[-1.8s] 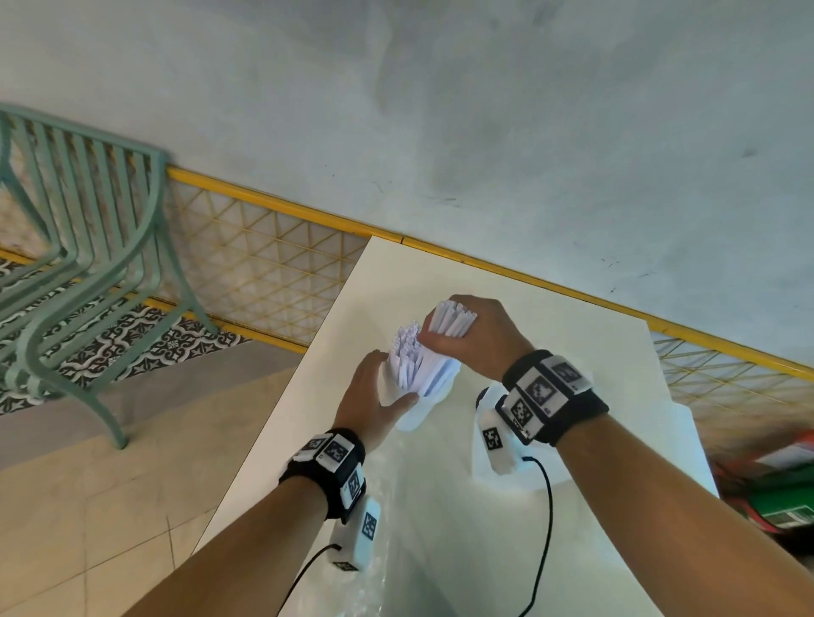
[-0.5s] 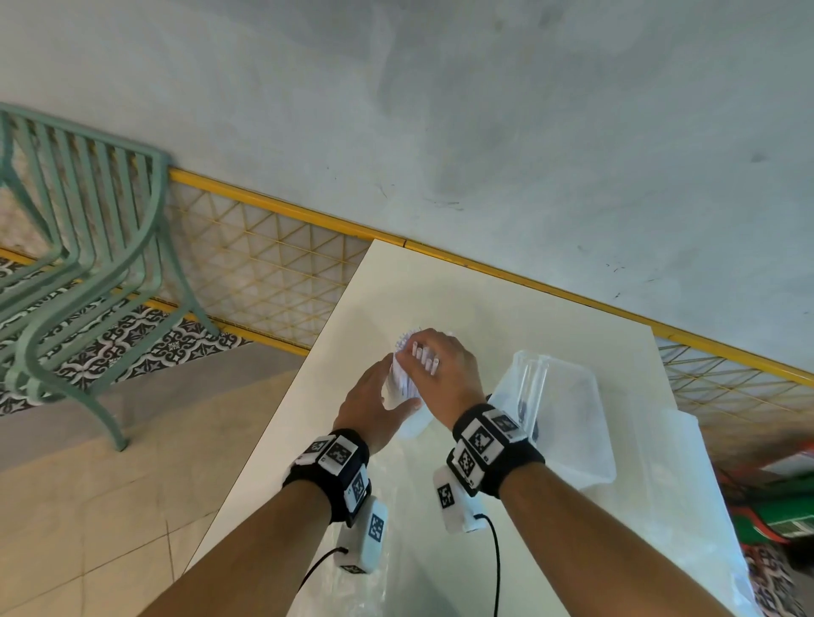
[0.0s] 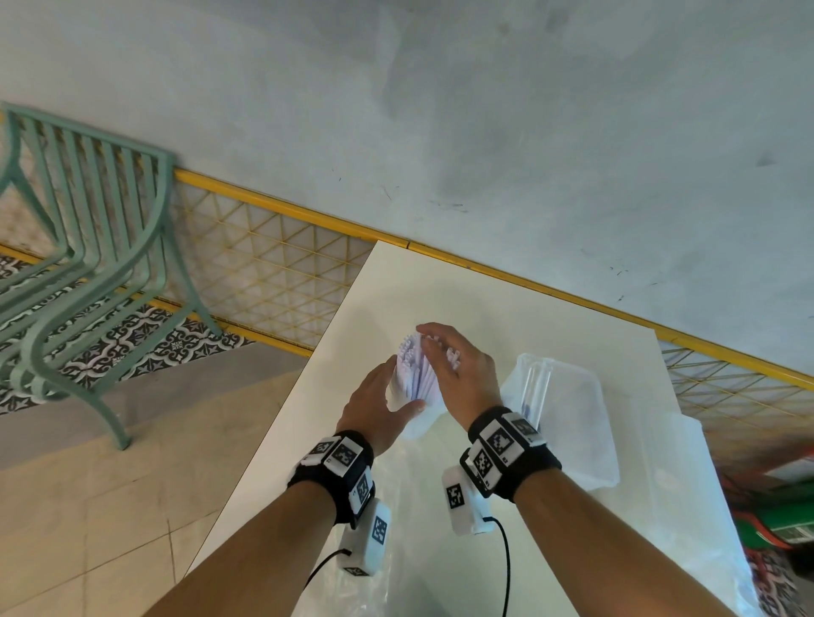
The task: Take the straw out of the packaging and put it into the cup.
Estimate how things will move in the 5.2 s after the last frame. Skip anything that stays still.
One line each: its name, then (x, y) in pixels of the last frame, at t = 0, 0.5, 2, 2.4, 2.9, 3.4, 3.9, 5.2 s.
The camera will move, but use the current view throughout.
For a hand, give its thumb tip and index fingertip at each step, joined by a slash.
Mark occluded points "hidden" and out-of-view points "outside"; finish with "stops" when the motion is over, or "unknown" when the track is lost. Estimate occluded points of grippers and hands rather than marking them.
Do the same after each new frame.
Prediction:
right hand: (427, 342)/(421, 331) (409, 356)/(403, 331) (426, 353)/(418, 336) (432, 362)/(421, 342) (441, 360)/(442, 349) (437, 358)/(435, 333) (434, 363)/(431, 331) (421, 379)/(428, 342)

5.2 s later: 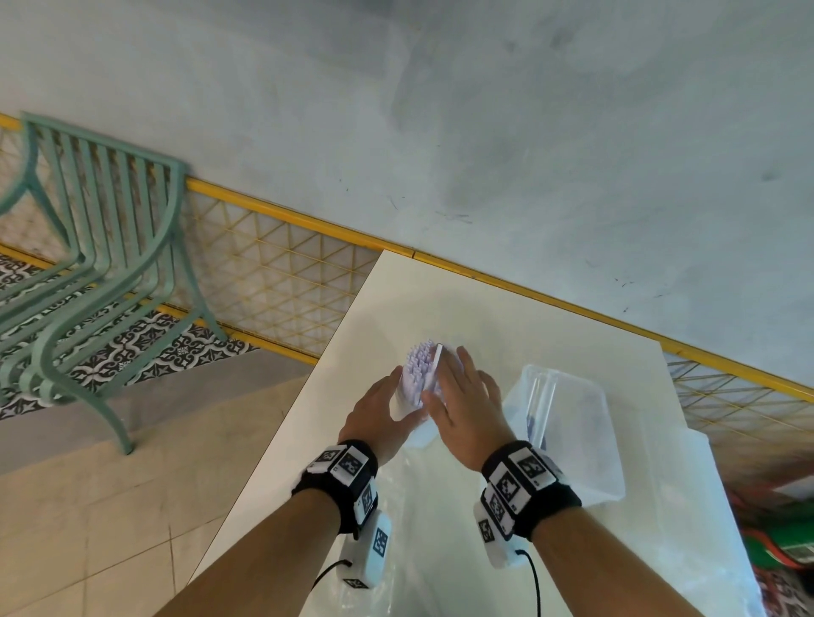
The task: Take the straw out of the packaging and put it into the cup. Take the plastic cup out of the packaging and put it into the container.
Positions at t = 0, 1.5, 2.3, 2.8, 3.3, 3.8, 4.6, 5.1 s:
empty crumpled clear plastic wrapper: (390, 560) (390, 560) (390, 560) (390, 560) hidden hidden (455, 563) (455, 563)
left hand: (430, 408)/(400, 363) (436, 436)/(418, 370) (433, 434)/(412, 374) (363, 437)/(370, 421) unknown
right hand: (426, 389)/(433, 352) (403, 386)/(422, 349) (387, 386)/(403, 354) (371, 428)/(374, 425) unknown

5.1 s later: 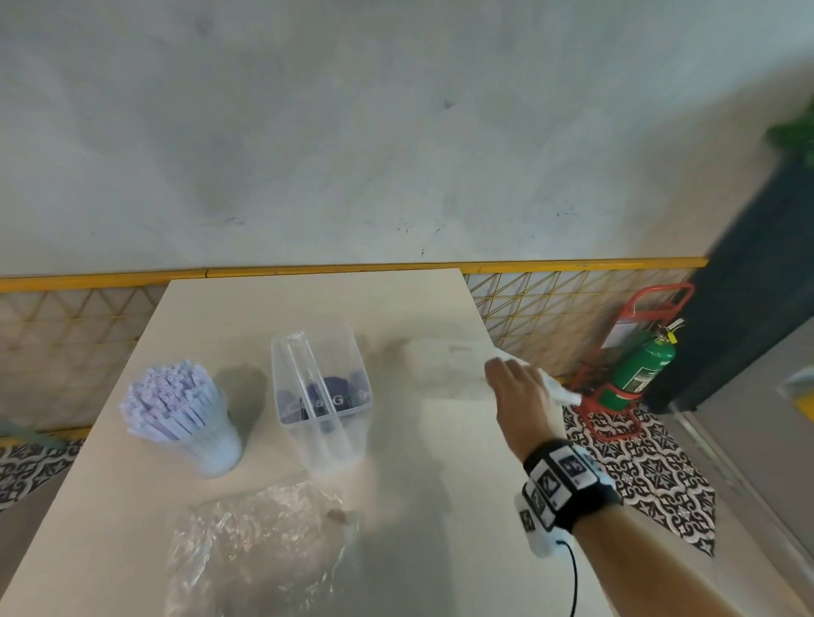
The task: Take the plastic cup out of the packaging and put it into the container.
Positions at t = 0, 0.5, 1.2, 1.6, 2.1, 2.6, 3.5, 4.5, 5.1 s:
empty crumpled clear plastic wrapper: (261, 553) (234, 557) (168, 565) stops
plastic bag of clear straws: hidden hidden (400, 473) (401, 474) (426, 490) (435, 479) (434, 434) (454, 501) (451, 510)

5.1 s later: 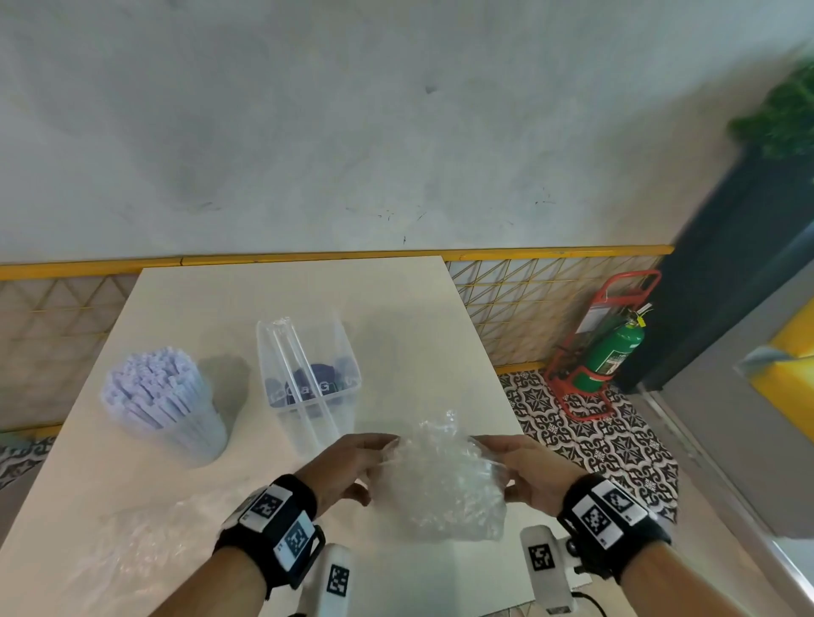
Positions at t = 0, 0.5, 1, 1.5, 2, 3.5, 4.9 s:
plastic bag of clear straws: (440, 483) (442, 457) (440, 455) (434, 452) (434, 444) (418, 449) (370, 458)
left hand: (398, 452)/(414, 447) (395, 460)/(397, 430) (410, 487)/(389, 446) (424, 473)/(381, 466) (424, 465)/(375, 464) (424, 516)/(388, 416) (371, 531)/(331, 419)
right hand: (479, 464)/(454, 451) (483, 451)/(474, 412) (470, 482)/(486, 439) (459, 461)/(484, 473) (450, 468)/(480, 484) (432, 526)/(453, 412) (386, 523)/(380, 434)

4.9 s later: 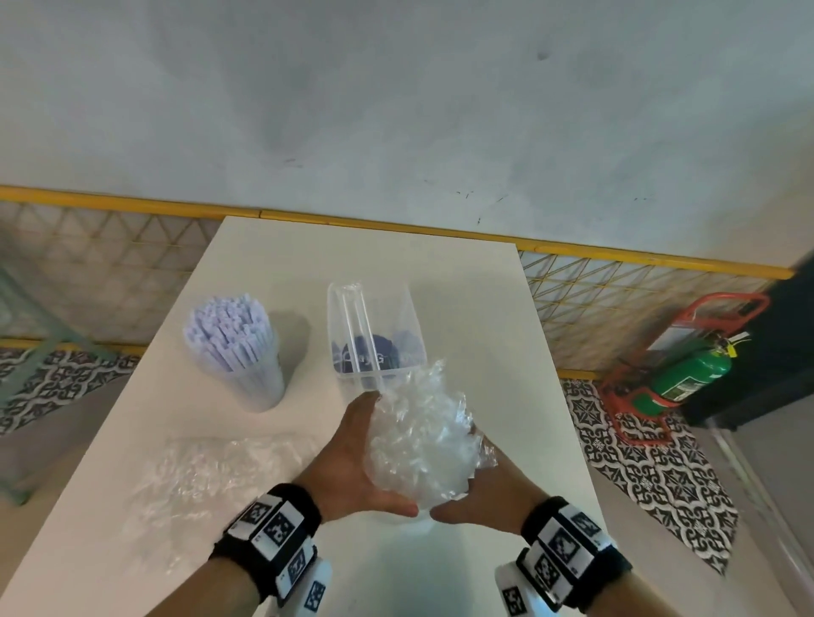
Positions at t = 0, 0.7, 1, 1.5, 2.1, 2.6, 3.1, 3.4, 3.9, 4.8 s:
plastic bag of clear straws: (424, 443) (378, 422) (371, 418) stops
bunch of clear wrapped straws: hidden hidden hidden (432, 385) (442, 328) (393, 171) (348, 302) stops
left hand: (417, 518)/(389, 395) (372, 476)/(358, 378) (372, 463)/(352, 378) (375, 458)/(351, 383) (372, 455)/(346, 387) stops
right hand: (431, 512)/(435, 420) (391, 483)/(413, 387) (412, 444)/(423, 394) (413, 406)/(419, 369) (421, 306)/(426, 293) (379, 118)/(386, 110) (376, 239)/(369, 221) (427, 365)/(400, 336) (436, 405)/(397, 354) (404, 368)/(404, 347)

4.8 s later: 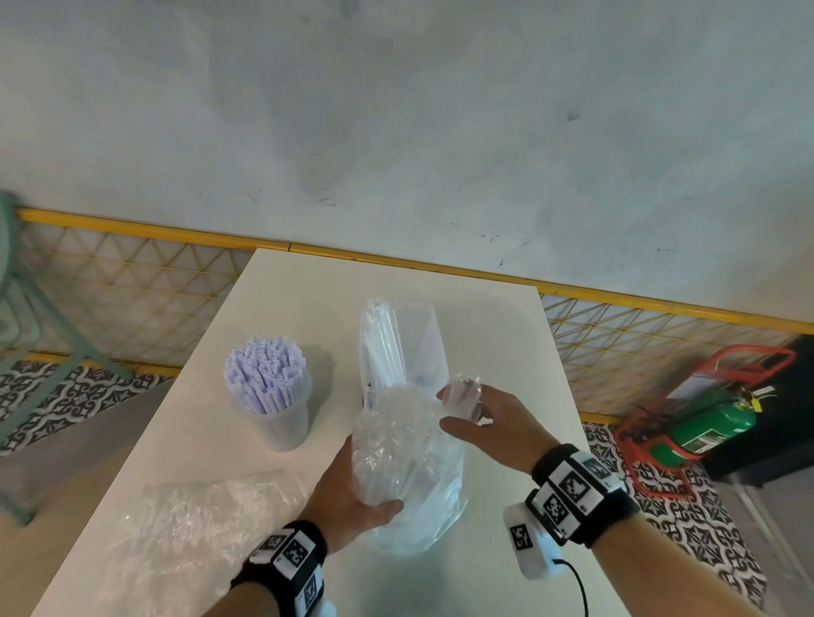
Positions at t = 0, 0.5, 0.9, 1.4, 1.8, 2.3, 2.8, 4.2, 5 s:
bunch of clear wrapped straws: (455, 410) (455, 403) (449, 382) (436, 394) (456, 346) (428, 249) (397, 344) stops
right hand: (441, 423)/(440, 399) (435, 403)/(445, 397) (427, 375)/(432, 360) (411, 411)/(406, 390) (436, 320)/(433, 310) (416, 210)/(418, 203) (396, 314)/(409, 265) (423, 498)/(423, 443) (427, 485)/(431, 459)

